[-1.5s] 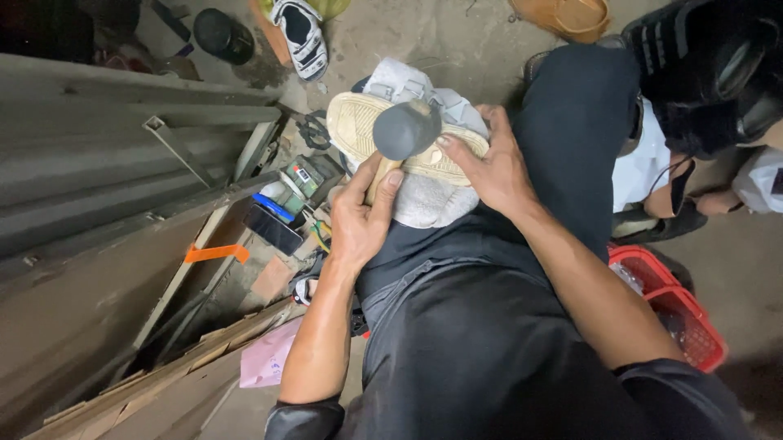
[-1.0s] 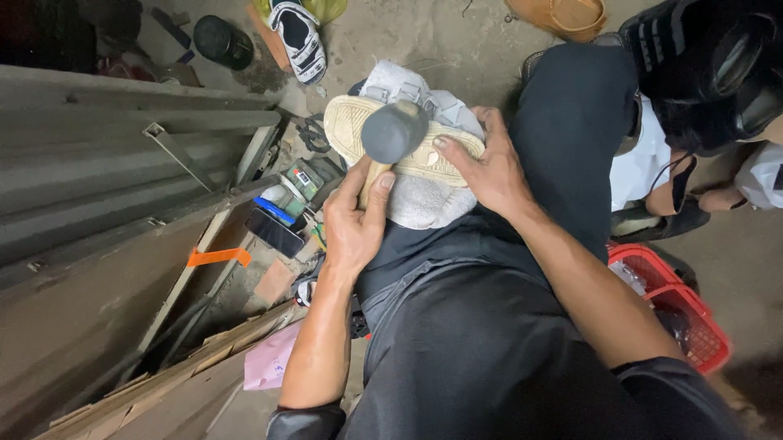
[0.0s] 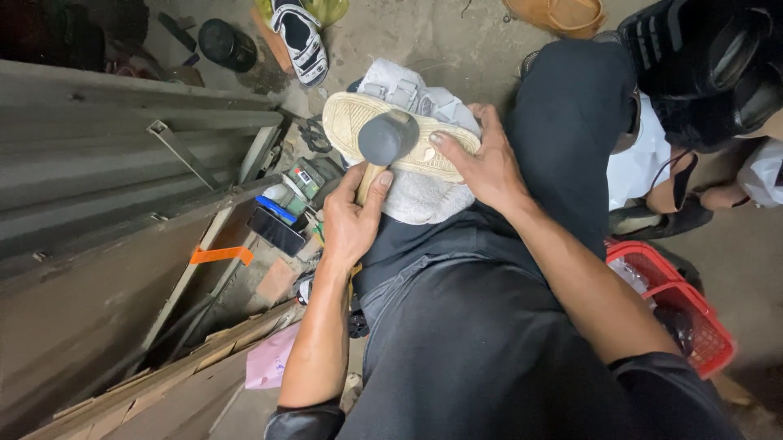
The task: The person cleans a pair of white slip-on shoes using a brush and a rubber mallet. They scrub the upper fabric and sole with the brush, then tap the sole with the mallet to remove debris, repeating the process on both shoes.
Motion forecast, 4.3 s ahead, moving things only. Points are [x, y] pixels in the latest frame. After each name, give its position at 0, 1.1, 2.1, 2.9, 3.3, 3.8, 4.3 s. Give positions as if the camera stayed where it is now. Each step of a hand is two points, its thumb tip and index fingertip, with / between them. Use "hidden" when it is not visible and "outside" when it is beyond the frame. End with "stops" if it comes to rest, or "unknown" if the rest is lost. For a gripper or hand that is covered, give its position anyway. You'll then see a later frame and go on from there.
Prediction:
rubber mallet with wooden handle: [387, 138] [373, 125] [332, 163] [379, 169] [317, 163] [281, 125] [323, 123]
white strap sandal with cream sole: [410, 137] [407, 136] [396, 130] [397, 131] [388, 133] [400, 136] [399, 142]
left hand: [383, 173]/[380, 161] [365, 160]/[360, 138] [341, 194]/[343, 214] [375, 199]/[373, 176] [324, 194]/[334, 212] [293, 159]/[311, 158] [326, 152]/[342, 160]
right hand: [438, 136]/[465, 114] [432, 137]/[464, 110] [426, 136]/[459, 104] [439, 126]/[471, 78] [386, 133]/[394, 90] [381, 146]/[391, 85] [385, 151]/[387, 79]

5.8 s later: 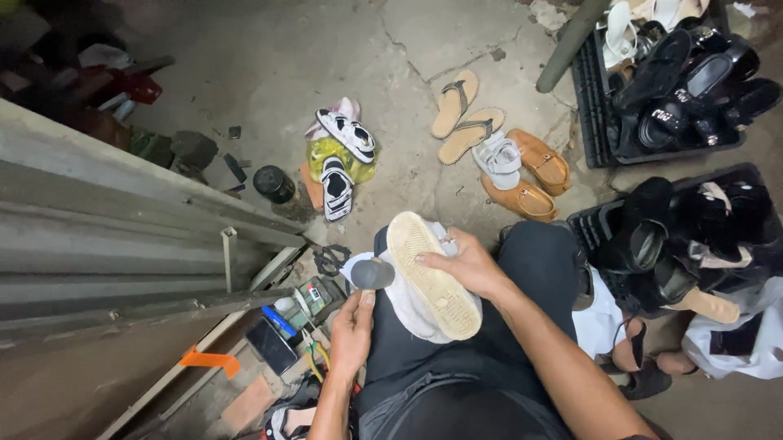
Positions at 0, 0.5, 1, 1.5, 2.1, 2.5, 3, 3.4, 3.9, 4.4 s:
rubber mallet with wooden handle: [372, 275] [374, 274] [345, 259] [382, 250] [401, 274] [330, 269] [377, 274] [395, 282] [411, 286] [411, 285]
white strap sandal with cream sole: [432, 275] [507, 226] [422, 209] [427, 210] [430, 211] [421, 210] [420, 206] [485, 222] [469, 251] [427, 257]
left hand: [369, 297]/[372, 283] [369, 295]/[366, 284] [349, 284]/[360, 288] [379, 271]/[378, 266] [397, 298]/[399, 290] [341, 306]/[345, 329] [377, 300]/[370, 305] [393, 310]/[382, 294] [406, 318]/[391, 302] [431, 325]/[398, 273]
right hand: [419, 257]/[427, 246] [514, 201]/[511, 212] [422, 200]/[435, 199] [425, 201]/[442, 204] [435, 206]/[450, 209] [426, 210]/[438, 205] [423, 213]/[434, 203] [504, 206]/[489, 204] [488, 231]/[470, 224] [451, 258]/[437, 231]

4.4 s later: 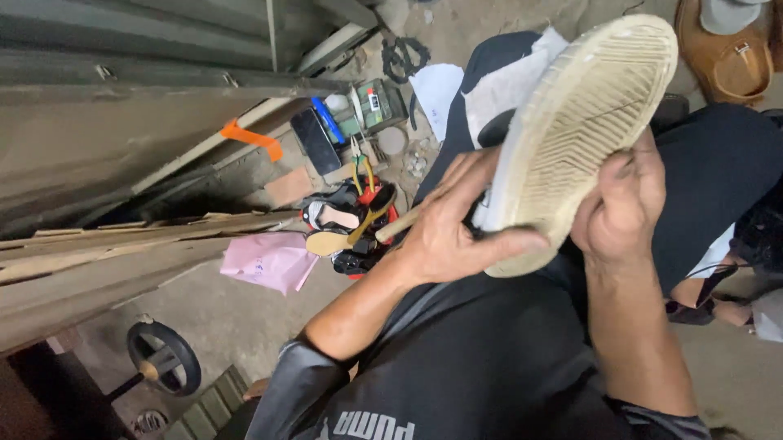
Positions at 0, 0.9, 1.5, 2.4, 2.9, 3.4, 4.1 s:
rubber mallet with wooden handle: [492, 132] [492, 132] [492, 132] [492, 132] [492, 132] [492, 132] [508, 160]
white strap sandal with cream sole: [577, 141] [296, 223] [323, 233] hidden hidden hidden hidden
left hand: [534, 246]/[516, 148] [293, 219]/[295, 222] [320, 226]/[317, 229] [328, 216]/[313, 225] [372, 117]/[369, 120] [473, 129]/[466, 121] [481, 179]/[478, 155]
right hand: [622, 159]/[611, 94] [673, 113]/[670, 111] [675, 124]/[692, 117] [687, 163]/[752, 139] [681, 333]/[700, 337] [671, 375]/[683, 379] [733, 208]/[745, 197]

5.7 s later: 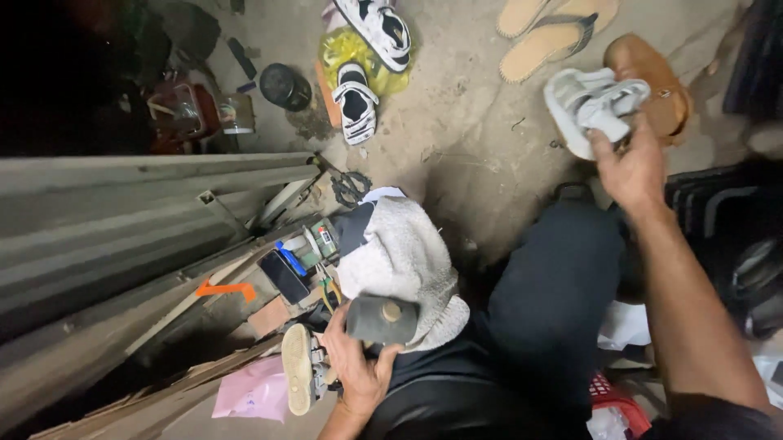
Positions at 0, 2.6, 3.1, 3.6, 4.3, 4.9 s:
rubber mallet with wooden handle: [380, 320] hidden hidden [374, 288] [392, 288] [369, 257]
white strap sandal with cream sole: [593, 108] hidden hidden [418, 251] [419, 257] [442, 280]

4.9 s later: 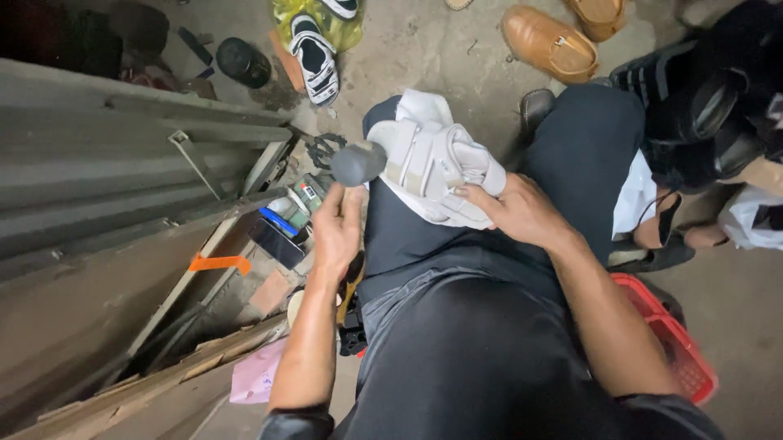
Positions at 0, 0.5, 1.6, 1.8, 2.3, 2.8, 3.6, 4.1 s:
rubber mallet with wooden handle: [357, 165] [339, 136] [356, 140] [346, 150] [356, 169] [386, 185] [402, 201] [373, 207]
white strap sandal with cream sole: [431, 165] [430, 168] [436, 155] [428, 151] [398, 140] [386, 130] [400, 143] [404, 123]
left hand: [353, 194]/[352, 214] [354, 160]/[355, 171] [366, 171]/[367, 188] [348, 179]/[353, 197] [355, 200]/[357, 217] [384, 218]/[382, 218] [396, 227]/[388, 198] [369, 234]/[371, 219]
right hand: [459, 177]/[478, 206] [460, 182]/[478, 213] [459, 163]/[463, 151] [455, 154]/[458, 144] [430, 152]/[448, 142] [427, 158]/[449, 150] [425, 78]/[432, 49] [404, 79]/[414, 74]

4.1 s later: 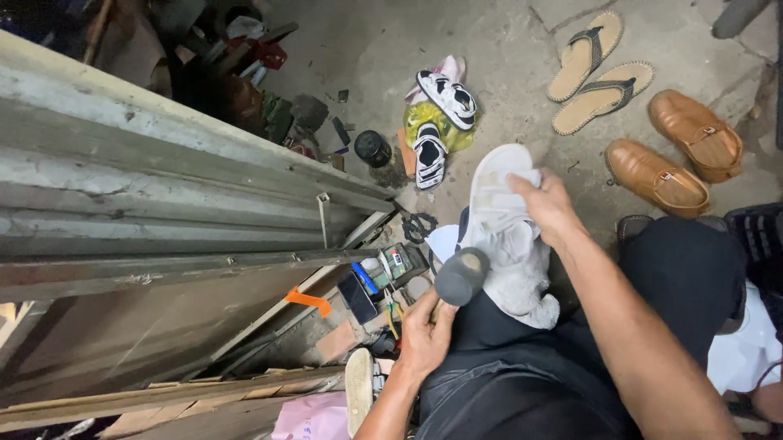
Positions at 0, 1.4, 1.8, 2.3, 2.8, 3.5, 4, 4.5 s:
rubber mallet with wooden handle: [461, 277] [455, 249] [462, 244] [454, 236] [453, 228] [448, 228] [468, 257] [470, 244]
white strap sandal with cream sole: [502, 214] [538, 242] [542, 242] [511, 248] [516, 249] [517, 266] [518, 267] [511, 262]
left hand: [453, 300]/[456, 287] [448, 272]/[448, 258] [456, 265]/[457, 264] [450, 257]/[453, 255] [453, 247]/[456, 253] [446, 255]/[446, 241] [462, 277]/[463, 283] [463, 270]/[462, 258]
right hand: [508, 179]/[517, 177] [591, 228]/[592, 222] [553, 271]/[568, 212] [513, 279]/[515, 217] [506, 266]/[513, 206] [515, 235]/[537, 218] [517, 233]/[542, 226] [511, 230]/[540, 220]

